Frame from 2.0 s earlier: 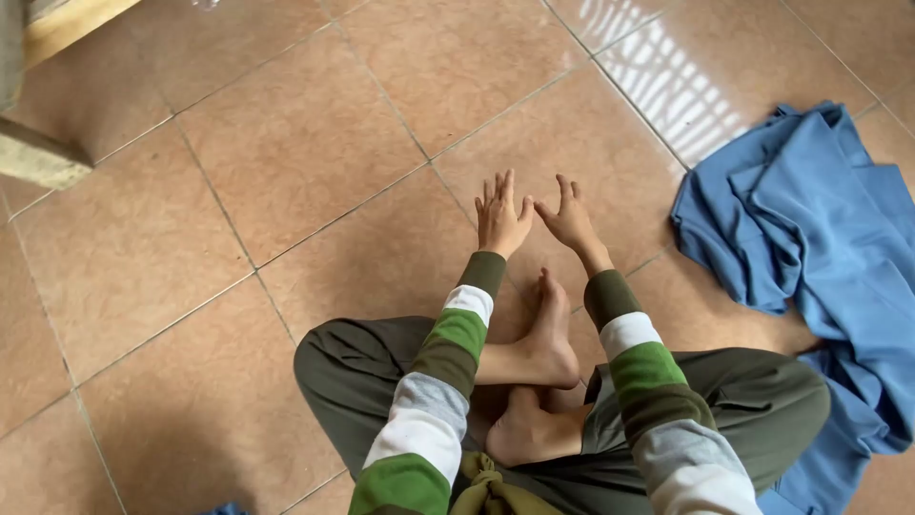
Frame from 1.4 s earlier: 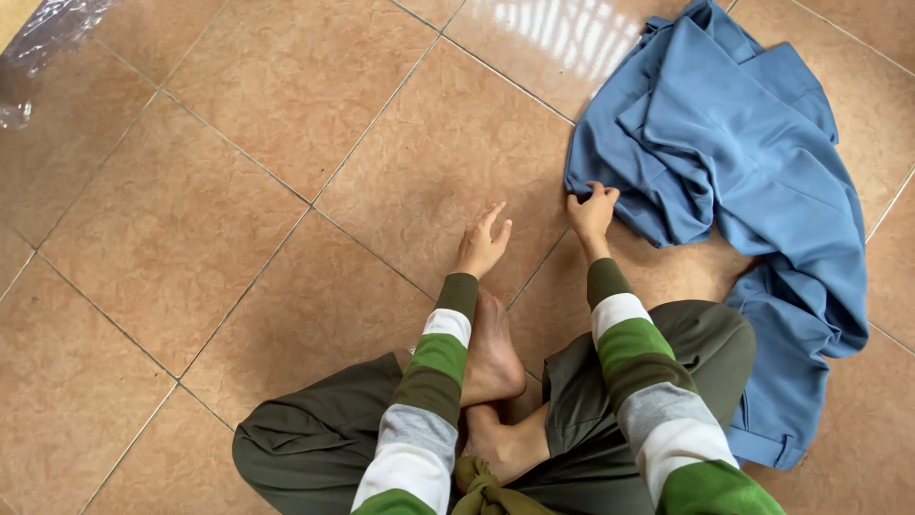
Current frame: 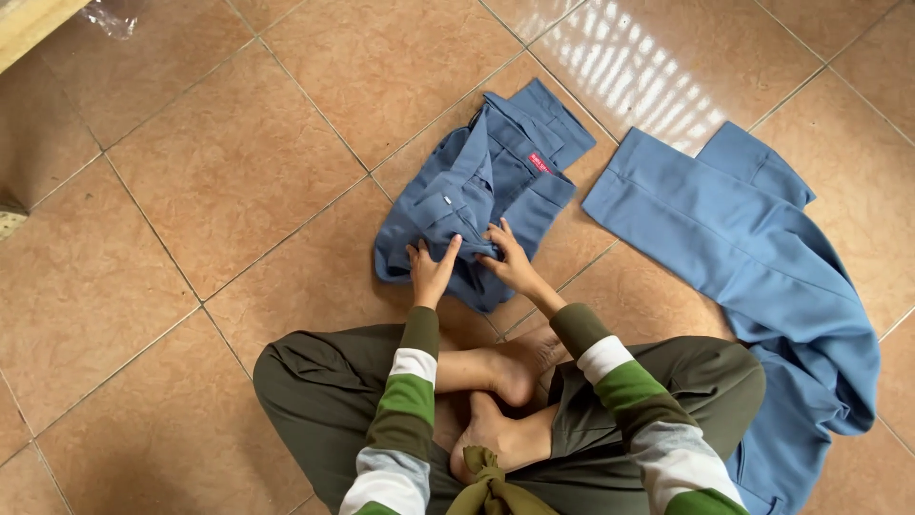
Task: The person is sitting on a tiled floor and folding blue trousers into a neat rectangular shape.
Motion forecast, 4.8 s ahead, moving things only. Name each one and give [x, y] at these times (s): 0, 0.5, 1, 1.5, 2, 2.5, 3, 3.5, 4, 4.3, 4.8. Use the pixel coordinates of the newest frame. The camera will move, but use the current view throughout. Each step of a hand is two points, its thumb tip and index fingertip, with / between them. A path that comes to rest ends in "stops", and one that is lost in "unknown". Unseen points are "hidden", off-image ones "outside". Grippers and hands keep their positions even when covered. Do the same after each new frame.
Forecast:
blue trousers: [475, 197] [450, 218] [439, 232] [373, 221] [356, 231] [342, 229] [397, 54] [417, 204] [418, 199] [374, 208] [349, 220]
left hand: [458, 238]/[422, 243] [392, 274]/[381, 261] [377, 265]/[369, 267] [341, 223]/[324, 219] [337, 223]/[333, 229] [228, 210]/[231, 179] [128, 135]/[118, 115] [267, 277]/[266, 307] [452, 282]/[423, 244] [353, 275]/[342, 254] [405, 280]/[379, 238]
right hand: [476, 257]/[481, 243] [491, 225]/[523, 213] [501, 239]/[522, 220] [445, 201]/[437, 193] [372, 293]/[374, 219] [436, 296]/[447, 287] [599, 22]/outside [485, 256]/[483, 234] [459, 270]/[467, 239] [517, 234]/[512, 225] [508, 257]/[516, 239]

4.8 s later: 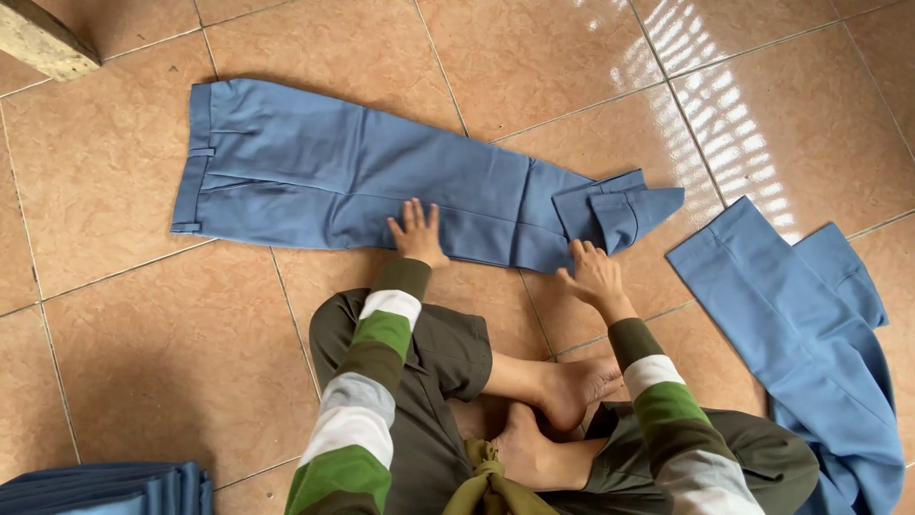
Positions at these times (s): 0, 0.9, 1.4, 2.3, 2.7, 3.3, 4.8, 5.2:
blue trousers: [415, 179] [447, 189] [441, 194] [436, 187] [436, 187] [436, 187] [472, 194] [482, 191]
left hand: [443, 256]/[432, 206] [495, 273]/[491, 234] [462, 245]/[436, 217] [484, 252]/[472, 213] [486, 249]/[475, 211] [486, 249]/[471, 211] [474, 239]/[462, 213] [479, 240]/[467, 218]
right hand: [562, 272]/[575, 257] [692, 250]/[677, 264] [683, 272]/[703, 284] [576, 234]/[599, 206] [608, 215]/[637, 199] [621, 217]/[653, 209] [609, 246]/[624, 220] [562, 218]/[580, 200]

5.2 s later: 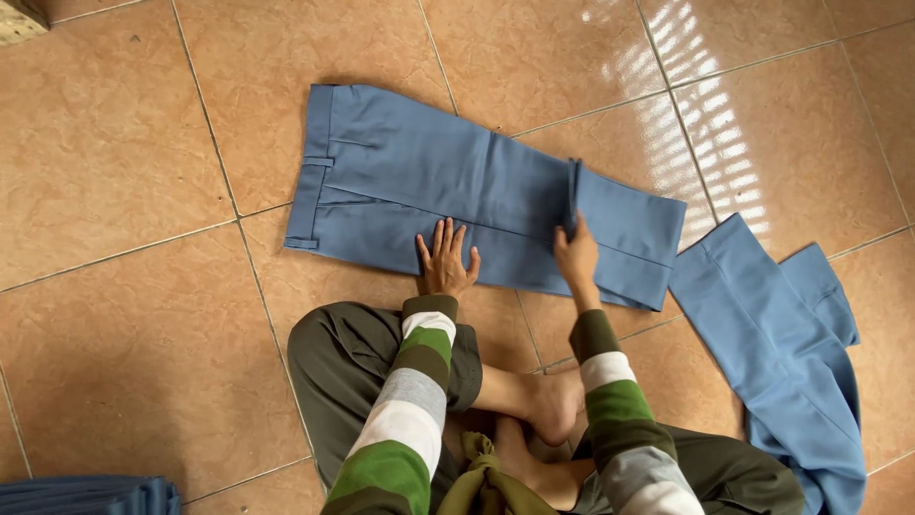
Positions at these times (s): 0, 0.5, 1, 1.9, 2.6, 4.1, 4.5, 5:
blue trousers: [479, 197] [465, 194] [475, 195] [475, 195] [453, 187] [504, 219] stops
left hand: [474, 248]/[463, 224] [479, 248]/[475, 220] [482, 249]/[479, 222] [485, 249]/[481, 221] [480, 251]/[478, 222] [403, 199]/[424, 208] [435, 228]/[422, 222] [421, 231]/[404, 203]
right hand: [558, 230]/[576, 212] [491, 231]/[497, 212] [607, 253]/[633, 234] [612, 232]/[628, 215] [523, 229]/[550, 198] [477, 218]/[494, 197] [485, 246]/[487, 229] [559, 241]/[596, 239]

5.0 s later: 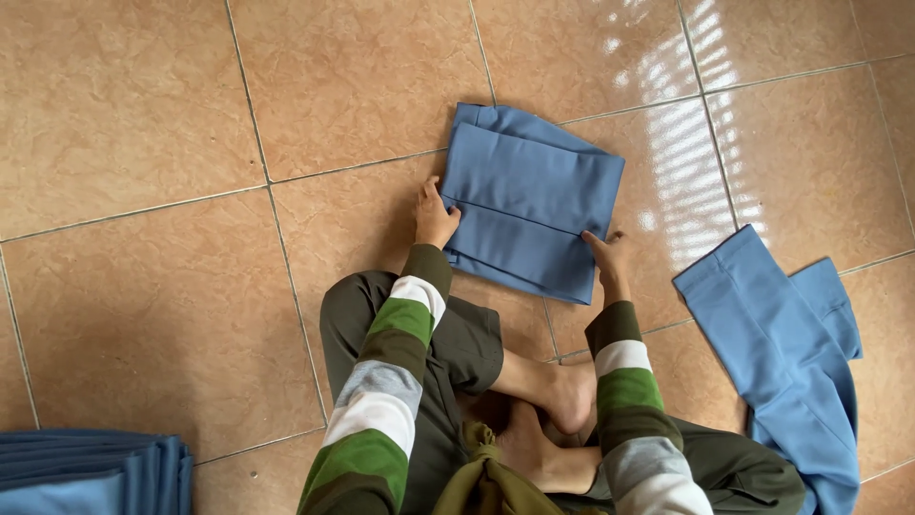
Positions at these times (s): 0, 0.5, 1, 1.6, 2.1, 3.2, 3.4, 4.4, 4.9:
blue trousers: [530, 203] [544, 215] [654, 131] [562, 202] [560, 211] [563, 214] [558, 218] [73, 352] outside
left hand: [451, 209]/[436, 180] [470, 217]/[453, 182] [473, 195]/[461, 187] [522, 255]/[524, 218] [506, 237]/[496, 200] [512, 215]/[482, 210] [511, 208]/[488, 201] [15, 484]/[11, 453] outside
right hand: [585, 230]/[620, 232] [608, 233]/[612, 235] [600, 190]/[579, 166] [523, 276]/[533, 244] [553, 252]/[582, 226] [580, 226]/[611, 233] [599, 222]/[612, 230] [138, 269]/[156, 218] [0, 486]/outside

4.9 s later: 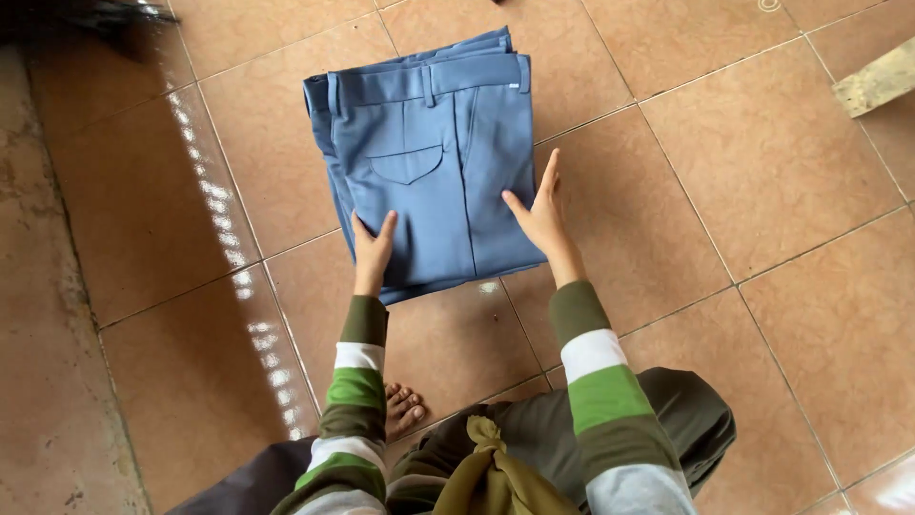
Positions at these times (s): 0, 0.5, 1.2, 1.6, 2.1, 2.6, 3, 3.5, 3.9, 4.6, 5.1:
blue trousers: [433, 172] [424, 196] [424, 196] [424, 196] [424, 196] [424, 196] [424, 196] hidden hidden hidden hidden
left hand: [397, 211]/[355, 209] [436, 209]/[408, 177] [460, 210]/[436, 169] [424, 206]/[390, 177] [506, 210]/[462, 171] [741, 359]/[739, 308] outside/[814, 505] outside outside outside outside/[778, 500]
right hand: [505, 194]/[559, 150] [453, 224]/[475, 183] [461, 215]/[471, 177] [481, 221]/[507, 184] [559, 237]/[592, 203] [724, 364]/[778, 361] outside outside outside outside outside

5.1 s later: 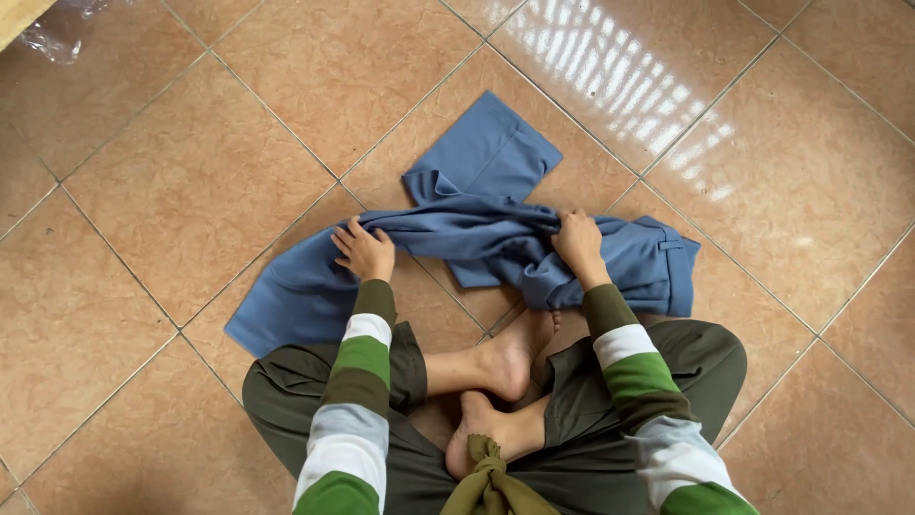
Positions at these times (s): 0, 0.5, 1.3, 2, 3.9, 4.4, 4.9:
blue trousers: [472, 236] [414, 223] [388, 247] [299, 286] outside [456, 192] [409, 212]
left hand: [378, 230]/[355, 219] [449, 202]/[388, 182] [433, 229]/[415, 217] [405, 196]/[405, 200] unknown
right hand: [555, 236]/[559, 219] [465, 279]/[447, 270] [481, 214]/[502, 172] [420, 232]/[418, 192] outside [555, 231]/[552, 225] [492, 257]/[496, 253]

